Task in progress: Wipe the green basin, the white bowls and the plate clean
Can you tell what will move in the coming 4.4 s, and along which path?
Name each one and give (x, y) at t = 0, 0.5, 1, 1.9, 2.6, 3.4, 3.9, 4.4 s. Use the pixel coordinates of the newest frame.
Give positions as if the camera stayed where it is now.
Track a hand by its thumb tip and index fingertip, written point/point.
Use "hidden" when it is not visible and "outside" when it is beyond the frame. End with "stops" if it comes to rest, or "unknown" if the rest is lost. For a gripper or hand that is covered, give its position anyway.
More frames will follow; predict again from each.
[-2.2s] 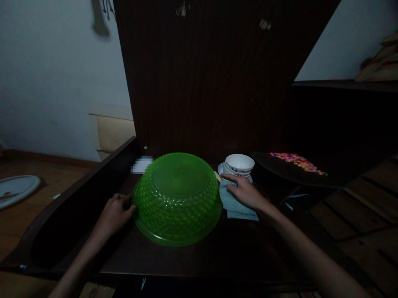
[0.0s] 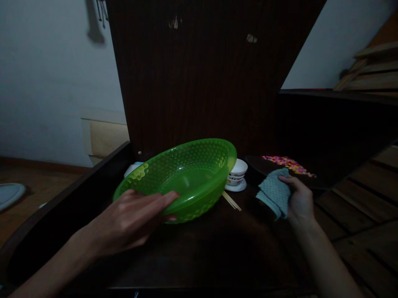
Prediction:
green plastic basin: (177, 180) (181, 193) (178, 194) stops
light blue cloth: hidden hidden (255, 184) (253, 174) (208, 181) (206, 167) (202, 166) (203, 156)
white bowl with red pattern: (238, 168) (238, 168) (238, 168) (237, 156) (176, 154) (173, 156) (174, 160) (176, 160)
left hand: (161, 216)/(176, 199) (158, 223)/(189, 213) (160, 223)/(174, 222) (147, 203)/(149, 210) (171, 150)/(175, 153) (172, 146)/(175, 155) (171, 153)/(173, 159) (170, 155)/(173, 160)

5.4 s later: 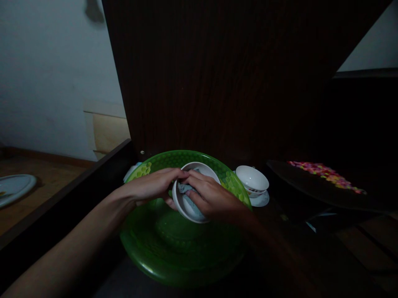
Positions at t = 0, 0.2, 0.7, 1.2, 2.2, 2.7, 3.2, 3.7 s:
light blue cloth: (189, 199) (185, 207) (193, 213) (208, 173) (196, 182) (190, 186) (186, 195) (181, 196)
white bowl with red pattern: (197, 192) (196, 199) (195, 198) (186, 184) (185, 184) (179, 190) (178, 197) (183, 184)
left hand: (194, 175)/(193, 187) (193, 175)/(188, 191) (191, 173)/(190, 185) (185, 166)/(188, 173) (180, 170)/(178, 180) (180, 168)/(180, 177) (177, 170)/(168, 184) (177, 163)/(174, 173)
right hand: (186, 193)/(177, 189) (183, 201)/(178, 205) (200, 215)/(196, 226) (212, 168)/(211, 169) unknown

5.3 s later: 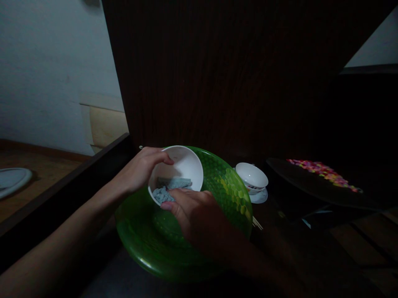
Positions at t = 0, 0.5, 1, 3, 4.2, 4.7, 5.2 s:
light blue cloth: (169, 190) (183, 189) (174, 197) (185, 180) (189, 181) (186, 188) (182, 187)
white bowl with red pattern: (176, 176) (176, 187) (180, 178) hidden (175, 183) (179, 175) (176, 171)
left hand: (170, 159)/(171, 167) (176, 168)/(178, 173) (178, 161)/(179, 166) unknown
right hand: (165, 208)/(168, 209) (188, 195)/(179, 195) (173, 208)/(163, 202) (191, 186)/(186, 188) (197, 198)/(178, 186) (174, 205)/(168, 203) (179, 205)/(163, 193)

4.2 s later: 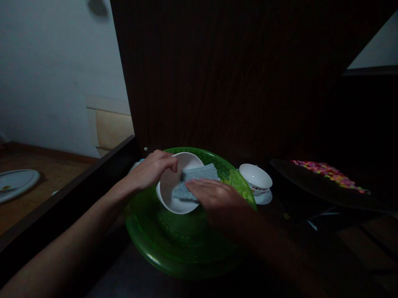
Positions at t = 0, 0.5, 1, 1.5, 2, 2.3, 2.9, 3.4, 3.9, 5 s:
light blue cloth: (194, 181) (191, 188) (188, 187) (192, 180) (190, 182) (195, 177) (196, 183) (196, 182) (198, 184) (193, 189)
white bowl with red pattern: (181, 183) (184, 176) (181, 172) (179, 174) (182, 171) (183, 169) (186, 177) (184, 170) (180, 181) (191, 171)
left hand: (175, 164)/(172, 175) (178, 163)/(173, 172) (174, 158)/(180, 153) (169, 161)/(178, 152) unknown
right hand: (201, 198)/(184, 187) (180, 205)/(173, 203) (185, 204)/(169, 193) (187, 203)/(179, 195) (174, 200)/(167, 185) (195, 193)/(180, 186) (175, 208)/(175, 205) (185, 200)/(173, 190) (177, 218)/(181, 195) (196, 191)/(202, 213)

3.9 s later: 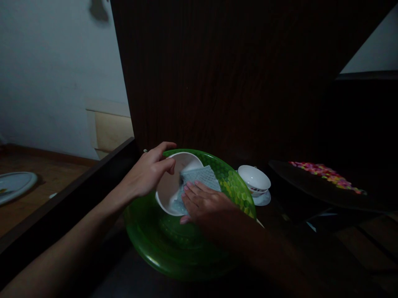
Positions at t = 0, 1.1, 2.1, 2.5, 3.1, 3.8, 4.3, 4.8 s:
light blue cloth: (197, 185) (193, 190) (196, 185) (227, 166) (192, 199) (195, 189) (188, 205) (184, 207)
white bowl with red pattern: (180, 183) (191, 173) (193, 190) (195, 191) (194, 199) (196, 200) (195, 203) (198, 199)
left hand: (172, 163)/(179, 151) (173, 161)/(173, 141) (185, 166)/(183, 160) (189, 162)/(185, 163) (195, 168)/(189, 166) (197, 169)/(196, 171) (197, 169)/(192, 171) (196, 168)/(192, 173)
right hand: (177, 220)/(181, 197) (195, 192)/(202, 215) (193, 185)/(195, 196) (227, 160)/(233, 176) (184, 202)/(184, 193) (209, 188)/(195, 184) (192, 204)/(179, 193) (182, 213)/(182, 221)

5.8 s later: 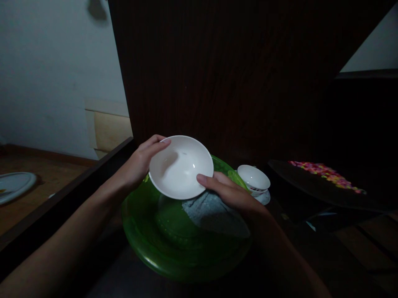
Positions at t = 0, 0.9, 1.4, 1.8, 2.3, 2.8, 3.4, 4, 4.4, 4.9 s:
light blue cloth: (215, 214) (217, 185) (202, 195) (212, 202) (220, 178) (215, 176) (208, 165) (207, 153) (195, 156) (185, 165)
white bowl with red pattern: (181, 167) (199, 167) (191, 175) (186, 167) (185, 170) (191, 175) (200, 183) (203, 183) (199, 186) (189, 184)
left hand: (175, 141)/(171, 146) (178, 146)/(181, 161) (198, 164)/(200, 168) (192, 161)/(193, 160) (187, 155)/(186, 163) (199, 164)/(203, 167) (210, 178)/(214, 176) (209, 178)/(218, 170) (204, 184)/(210, 172) (174, 154)/(195, 150)
right hand: (194, 176)/(189, 178) (193, 180)/(212, 170) (183, 190)/(202, 177) (197, 189)/(201, 176) (222, 166)/(224, 172) (217, 165)/(216, 172) (210, 162)/(208, 171) (220, 159)/(210, 164) (207, 172)/(194, 167) (197, 193)/(177, 186)

